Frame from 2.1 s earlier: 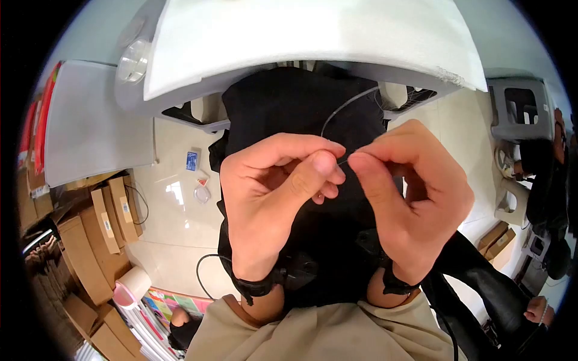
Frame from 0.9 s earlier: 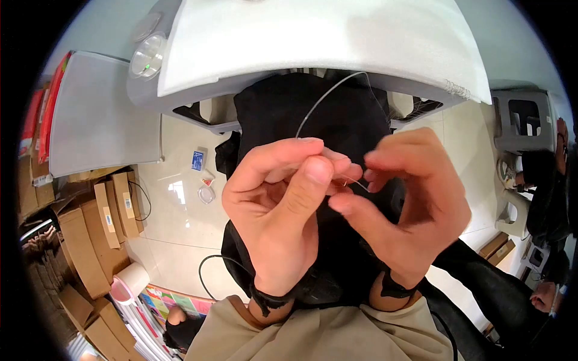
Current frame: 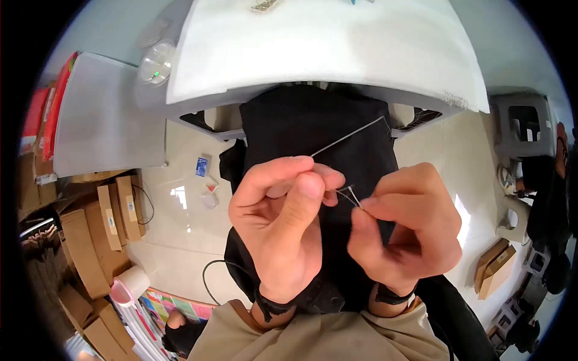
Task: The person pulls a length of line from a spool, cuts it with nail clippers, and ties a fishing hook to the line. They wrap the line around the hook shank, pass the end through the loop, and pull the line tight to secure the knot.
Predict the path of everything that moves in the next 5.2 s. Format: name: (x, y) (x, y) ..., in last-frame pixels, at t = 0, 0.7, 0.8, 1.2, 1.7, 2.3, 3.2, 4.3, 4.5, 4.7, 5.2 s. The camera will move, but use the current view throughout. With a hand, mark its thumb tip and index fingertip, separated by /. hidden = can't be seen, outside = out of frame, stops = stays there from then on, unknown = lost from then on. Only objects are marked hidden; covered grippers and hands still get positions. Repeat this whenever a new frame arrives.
thin clear fishing line: (334, 143) (352, 162) (362, 198) (363, 203) (365, 209) (424, 239) (374, 190) (348, 182) (346, 192) (376, 231) (334, 225)
silver fishing hook: (354, 196) (384, 208) (387, 208) (396, 207) (388, 223) (396, 217) (322, 150) (331, 185) (328, 193) (344, 242) (297, 223)
left hand: (302, 185)/(299, 157) (321, 199)/(307, 176) (330, 199)/(314, 177) (333, 203)/(321, 181) (336, 209)/(332, 205) (371, 242)/(368, 229) (337, 189)/(324, 182) (285, 174)/(287, 159) (268, 182)/(273, 165) (282, 234)/(289, 210) (244, 214)/(250, 191)
right hand: (361, 208)/(375, 203) (387, 220)/(404, 206) (390, 213)/(403, 203) (406, 209)/(412, 199) (403, 233)/(415, 222) (418, 222)/(422, 213) (370, 207)/(379, 180) (376, 180)/(384, 177) (389, 182)/(395, 183) (427, 204)/(431, 208) (382, 206)/(389, 204)

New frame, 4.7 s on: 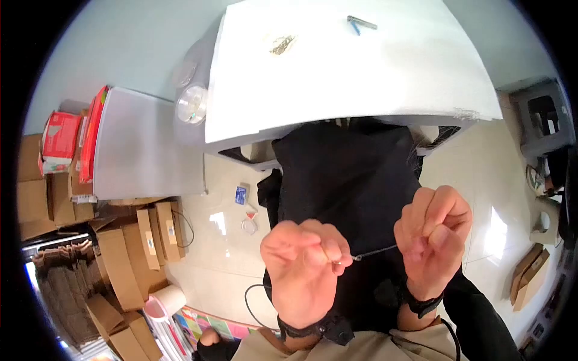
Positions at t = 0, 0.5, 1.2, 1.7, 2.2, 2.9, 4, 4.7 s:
thin clear fishing line: (377, 251) (343, 247) (362, 197) (356, 195) (362, 196) (362, 209) (365, 213) (349, 212)
silver fishing hook: (350, 260) (315, 246) (346, 186) (341, 186) (344, 187) (381, 201) (408, 210) (399, 205)
left hand: (304, 254)/(309, 237) (276, 240)/(280, 224) (295, 184)/(302, 174) (264, 179)/(294, 182) (250, 178)/(266, 188) (162, 236)/(161, 221) (247, 228)/(275, 248) (214, 224)/(209, 222)
right hand: (427, 226)/(431, 229) (385, 231)/(393, 228) (443, 200)/(421, 207) (420, 194)/(408, 195) (426, 193)/(419, 199) (434, 188)/(429, 194) (475, 180)/(463, 190) (476, 186)/(464, 193)

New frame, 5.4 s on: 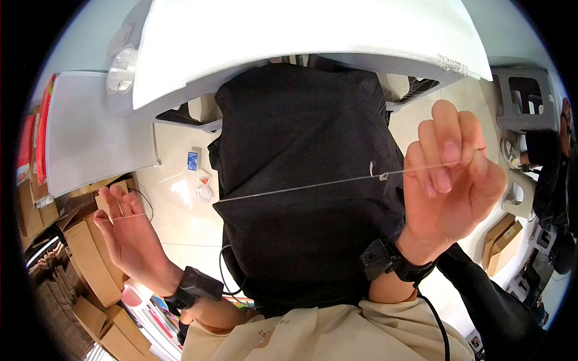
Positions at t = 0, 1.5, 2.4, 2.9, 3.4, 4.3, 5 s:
thin clear fishing line: (294, 189) (279, 148) (311, 257) hidden hidden (93, 229) (73, 240)
silver fishing hook: (373, 172) (350, 136) hidden hidden hidden hidden hidden
left hand: (97, 223)/(100, 217) (303, 154)/(329, 136) (131, 196)/(264, 119) (79, 206)/(128, 287) (63, 208)/(72, 273) (99, 272)/outside (77, 327)/outside
right hand: (487, 159)/(470, 162) (422, 169)/(422, 175) (387, 264)/(392, 253) (438, 252)/(419, 229) (415, 223)/(404, 210) (394, 213)/(389, 203) (396, 211)/(393, 199)

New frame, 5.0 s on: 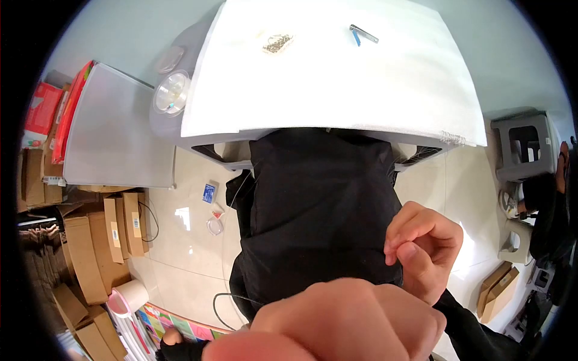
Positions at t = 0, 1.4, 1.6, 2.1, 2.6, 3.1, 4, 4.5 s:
thin clear fishing line: (224, 244) (189, 264) (204, 244) hidden hidden hidden hidden hidden
left hand: (210, 308)/outside (286, 323)/outside (275, 320)/outside outside outside outside outside (383, 334)/(359, 319)
right hand: (398, 251)/(397, 243) (396, 247)/(396, 240) (396, 246)/(396, 241) (422, 352)/(437, 335) outside outside outside outside/(377, 343)

